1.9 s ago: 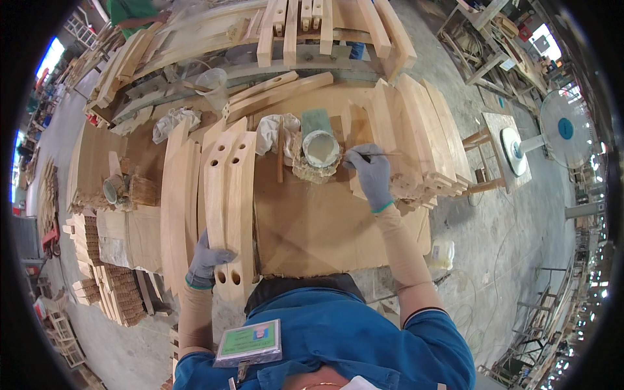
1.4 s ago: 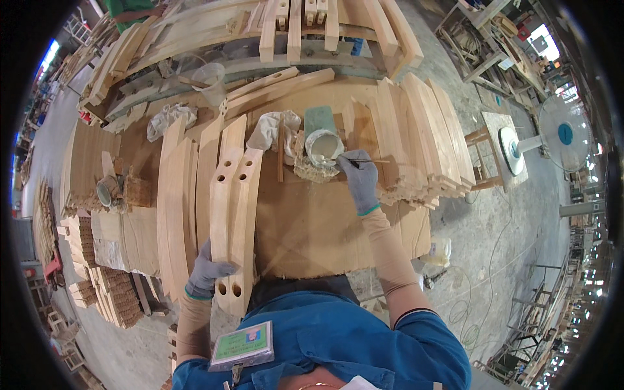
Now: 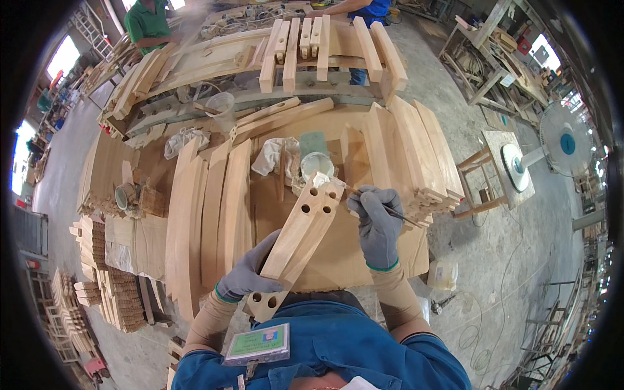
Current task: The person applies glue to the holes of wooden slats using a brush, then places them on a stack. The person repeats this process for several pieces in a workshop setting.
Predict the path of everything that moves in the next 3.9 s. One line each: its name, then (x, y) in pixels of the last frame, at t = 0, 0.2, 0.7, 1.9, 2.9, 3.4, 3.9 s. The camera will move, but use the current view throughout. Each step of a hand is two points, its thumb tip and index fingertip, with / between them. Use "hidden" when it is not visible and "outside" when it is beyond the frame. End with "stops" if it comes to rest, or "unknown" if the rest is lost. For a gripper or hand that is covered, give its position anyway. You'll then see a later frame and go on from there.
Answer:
thin glue brush: (374, 203) (375, 204) (358, 218) (348, 151) (368, 209) (355, 172) (354, 179)
pair of wooden slats with holes at both ends: (294, 248) (297, 247) (292, 242) (295, 253) (288, 249) (270, 238) (238, 231)
left hand: (282, 290)/(288, 233) (285, 291)/(289, 233) (281, 287)/(285, 232) (283, 297)/(286, 239) (278, 295)/(281, 239) (263, 287)/(260, 238) (235, 271)/(232, 232)
right hand: (371, 197)/(374, 201) (365, 203)/(371, 202) (351, 216)/(361, 215) (319, 173)/(335, 176) (346, 207)/(356, 203) (345, 174)/(349, 170) (334, 177)/(336, 177)

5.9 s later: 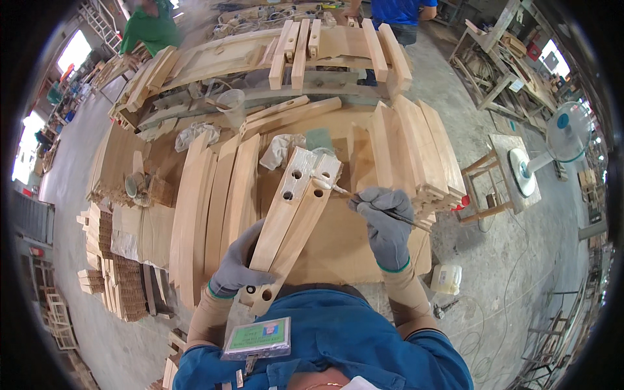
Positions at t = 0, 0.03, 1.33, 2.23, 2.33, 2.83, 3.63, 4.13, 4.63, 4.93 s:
thin glue brush: (372, 206) (374, 207) (437, 121) (421, 157) (412, 166) (363, 203) (375, 156) (365, 111) hidden hidden
pair of wooden slats with holes at both ends: (288, 232) (287, 233) (306, 201) (303, 229) (295, 229) (272, 230) (285, 203) (339, 83) (341, 65) (374, 65)
left hand: (272, 281)/(274, 222) (272, 280)/(274, 221) (304, 249)/(302, 204) (287, 273)/(286, 214) (283, 276)/(280, 218) (265, 274)/(263, 222) (276, 246)/(275, 195) (330, 83)/(337, 78) (342, 60)/(345, 60) (351, 54)/(362, 55)
right hand: (365, 208)/(378, 205) (364, 209)/(378, 206) (396, 151)/(407, 155) (386, 165)/(396, 167) (384, 167)/(395, 170) (344, 198)/(356, 199) (373, 167)/(373, 156) (348, 103)/(364, 79) (344, 81)/(360, 64) (376, 76)/(389, 63)

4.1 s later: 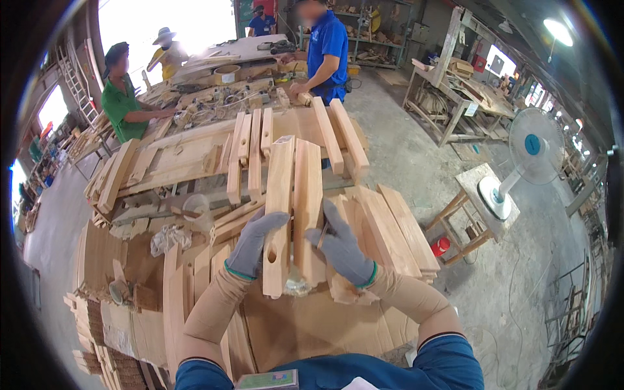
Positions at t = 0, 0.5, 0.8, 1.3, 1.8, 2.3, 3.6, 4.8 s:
pair of wooden slats with holes at both ends: (293, 213) (294, 179) (327, 171) (389, 184) (419, 183) (419, 182) (408, 185) (409, 229)
long wooden slat with short slotted piece: (257, 149) (257, 149) (257, 149) (258, 141) (261, 148) (275, 141) (298, 139) (298, 139)
long wooden slat with short slotted piece: (238, 153) (238, 153) (238, 153) (238, 153) (238, 153) (238, 153) (269, 147) (269, 144)
left hand: (284, 220)/(291, 206) (295, 176)/(299, 171) (303, 165)/(315, 160) (271, 141)/(256, 138) (266, 145)/(256, 136) (283, 132)/(272, 125) (282, 136)/(267, 132) (238, 347)/(211, 332)
right hand: (306, 232)/(319, 196) (300, 200)/(314, 173) (330, 187)/(343, 163) (403, 202)/(402, 179) (432, 208)/(430, 188) (434, 203)/(430, 187) (422, 203)/(421, 188) (411, 236)/(423, 217)

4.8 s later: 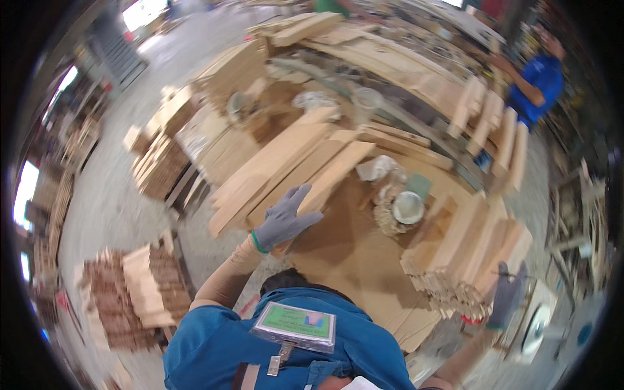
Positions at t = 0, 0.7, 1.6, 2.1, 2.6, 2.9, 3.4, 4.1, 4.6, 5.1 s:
thin glue brush: hidden hidden (309, 204) (332, 242) (342, 244) (437, 248) (427, 231) (417, 228) (411, 245) (405, 248)
pair of wooden slats with holes at one end: (273, 168) (263, 175) (297, 201) (320, 178) (323, 166) (291, 186) (292, 212) (303, 208) (313, 226) (306, 234)
left hand: (316, 216)/(303, 187) (229, 231)/(218, 210) (270, 208)/(294, 224) (309, 172)/(332, 177) (316, 189)/(328, 163) (275, 215)/(293, 186) (267, 239)/(289, 208) (277, 231)/(300, 201) (279, 251)/(310, 215) (275, 260)/(306, 220)
right hand: (502, 264)/(518, 261) (308, 237)/(321, 217) (285, 205)/(329, 192) (298, 250)/(341, 225) (330, 246)/(353, 220) (432, 234)/(430, 233) (419, 221)/(418, 223) (424, 235)/(422, 233) (417, 242)/(414, 244) (402, 244)/(406, 243)

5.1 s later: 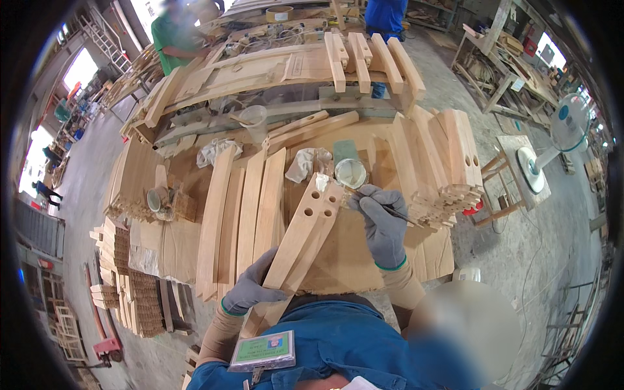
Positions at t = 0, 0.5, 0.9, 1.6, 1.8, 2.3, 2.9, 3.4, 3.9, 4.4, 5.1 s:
thin glue brush: (375, 204) (365, 220) (360, 173) (344, 135) (326, 141) (338, 173) (361, 206) (377, 172) (374, 178) (372, 183) (379, 181)
pair of wooden slats with holes at one end: (292, 258) (290, 254) (284, 253) (282, 258) (284, 258) (279, 255) (274, 260) (271, 251) (250, 251) (245, 245) (258, 247)
left hand: (286, 298)/(283, 249) (285, 296)/(282, 247) (284, 290)/(280, 244) (284, 294)/(279, 246) (283, 296)/(280, 248) (279, 294)/(275, 245) (272, 300)/(269, 248) (267, 298)/(261, 252) (251, 291)/(243, 253) (248, 285)/(241, 250) (257, 288)/(251, 251)
right hand: (370, 202)/(373, 199) (354, 223)/(362, 218) (354, 171)/(359, 174) (318, 146)/(336, 153) (302, 163)/(324, 164) (336, 161)/(346, 165) (340, 206)/(347, 204) (366, 171)/(367, 170) (366, 177)/(368, 179) (378, 181)/(376, 181) (370, 178)/(372, 181)

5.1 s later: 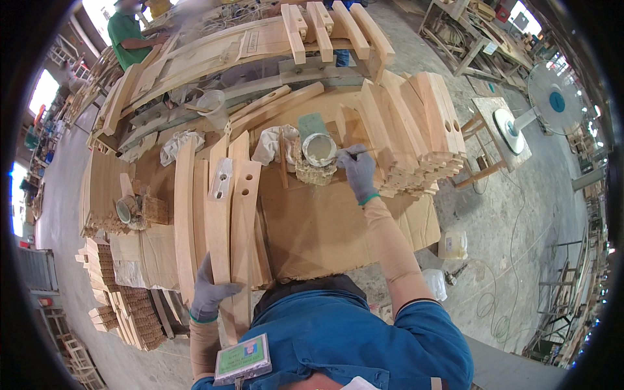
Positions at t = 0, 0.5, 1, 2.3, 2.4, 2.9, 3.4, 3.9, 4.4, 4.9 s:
thin glue brush: (351, 154) (347, 156) (350, 155) (343, 201) (335, 200) (293, 129) (295, 104) (291, 104) (338, 158) (342, 180)
pair of wooden slats with holes at one end: (231, 246) (228, 245) (236, 238) (252, 247) (251, 247) (250, 250) (247, 253) (246, 253) (244, 248) (245, 248)
left hand: (238, 290)/(225, 250) (237, 288)/(223, 248) (241, 282)/(228, 240) (256, 298)/(240, 245) (256, 296)/(240, 243) (256, 297)/(241, 246) (254, 298)/(238, 247) stops
right hand: (341, 152)/(343, 154) (347, 152)/(347, 153) (359, 151)/(355, 152) (335, 205)/(344, 200) (332, 201)/(342, 198) (263, 157)/(288, 154) (264, 128)/(291, 130) (266, 136)/(294, 134) (338, 153)/(351, 160) (325, 185)/(344, 185)

